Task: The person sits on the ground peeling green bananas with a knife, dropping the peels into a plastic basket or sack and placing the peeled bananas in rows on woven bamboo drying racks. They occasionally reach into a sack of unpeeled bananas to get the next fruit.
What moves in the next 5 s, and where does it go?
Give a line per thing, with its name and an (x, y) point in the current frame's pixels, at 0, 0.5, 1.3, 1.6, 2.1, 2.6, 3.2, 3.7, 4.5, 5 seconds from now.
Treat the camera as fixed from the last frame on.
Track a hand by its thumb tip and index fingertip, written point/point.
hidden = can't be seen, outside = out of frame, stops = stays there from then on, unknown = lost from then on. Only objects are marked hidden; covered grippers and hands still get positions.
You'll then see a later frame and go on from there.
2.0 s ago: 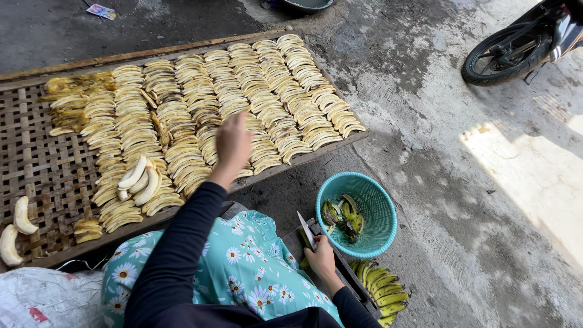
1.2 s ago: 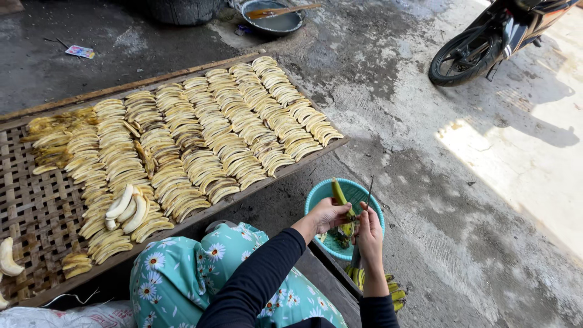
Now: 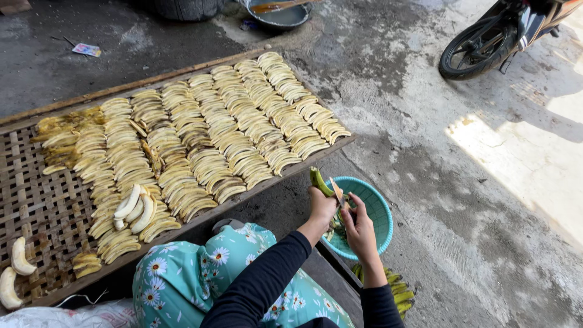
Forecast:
kitchen knife: (340, 196) (351, 204) (384, 203) (360, 199) (336, 184) (326, 181) (360, 183) (359, 223) (368, 184) (363, 195)
single banana: (323, 187) (330, 186) (346, 199) (337, 189) (339, 185) (343, 178) (341, 179) (320, 168) (347, 194) (348, 201)
left hand: (342, 188)/(325, 184) (344, 190)/(328, 183) (351, 190)/(355, 188) (346, 186)/(341, 171) (344, 184)/(341, 173) (341, 180)/(335, 166) (339, 179)/(343, 168) (320, 167)/(313, 158) (348, 183)/(348, 184) (353, 186)/(350, 190)
right hand: (343, 210)/(351, 193) (354, 204)/(349, 200) (385, 184)/(387, 190) (362, 199)/(362, 181) (342, 204)/(347, 180) (332, 201)/(339, 175) (368, 185)/(351, 194) (363, 207)/(350, 213) (359, 190)/(352, 192) (358, 200)/(356, 200)

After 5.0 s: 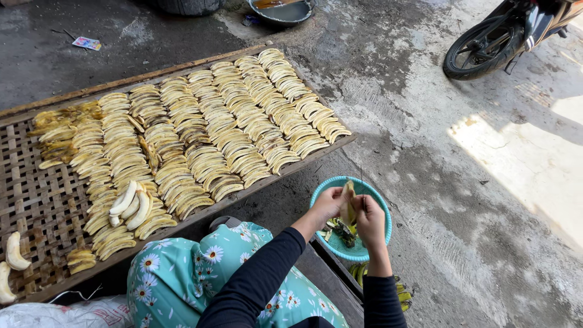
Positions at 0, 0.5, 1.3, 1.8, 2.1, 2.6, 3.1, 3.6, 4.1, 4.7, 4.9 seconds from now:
kitchen knife: (362, 196) (391, 201) (378, 191) (370, 194) (343, 190) (305, 191) (301, 188) (303, 189) hidden hidden hidden
single banana: (347, 201) (335, 192) (345, 201) (327, 183) (302, 169) (287, 161) (283, 156) (292, 163) (303, 172) stops
green banana peel: hidden (367, 198) (350, 225) stops
left hand: (352, 187)/(349, 190) (340, 181)/(342, 178) (348, 186)/(357, 191) (324, 162)/(333, 161) (291, 148)/(299, 146) (271, 141)/(283, 134) (267, 138)/(282, 131) (275, 139)/(286, 139) (284, 144)/(296, 145) (296, 153)/(308, 153) (295, 153)/(310, 150)
right hand: (357, 200)/(355, 200) (383, 197)/(377, 201) (363, 195)/(361, 196) (360, 204)/(371, 193) (347, 200)/(342, 183) (313, 201)/(305, 182) (310, 200)/(303, 181) (308, 196)/(304, 176) (308, 191)/(305, 171) (312, 183)/(311, 166) (312, 180)/(315, 162)

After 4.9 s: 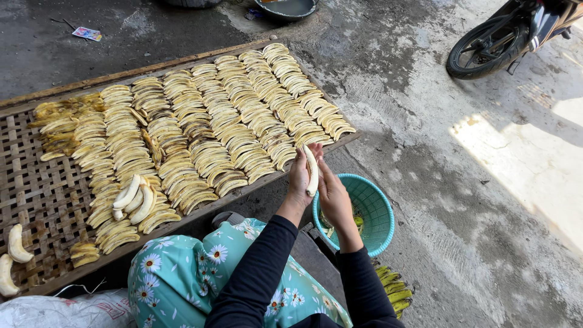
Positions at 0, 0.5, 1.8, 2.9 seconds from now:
kitchen knife: hidden (344, 175) outside (393, 275)
single banana: (312, 170) (256, 160) hidden hidden
left hand: (300, 150)/(315, 147) (261, 151)/(259, 146) (354, 242)/(376, 219) (303, 212)/(303, 206)
right hand: (317, 177)/(320, 159) (347, 190)/(362, 174) (415, 302)/(417, 300) (388, 277)/(402, 269)

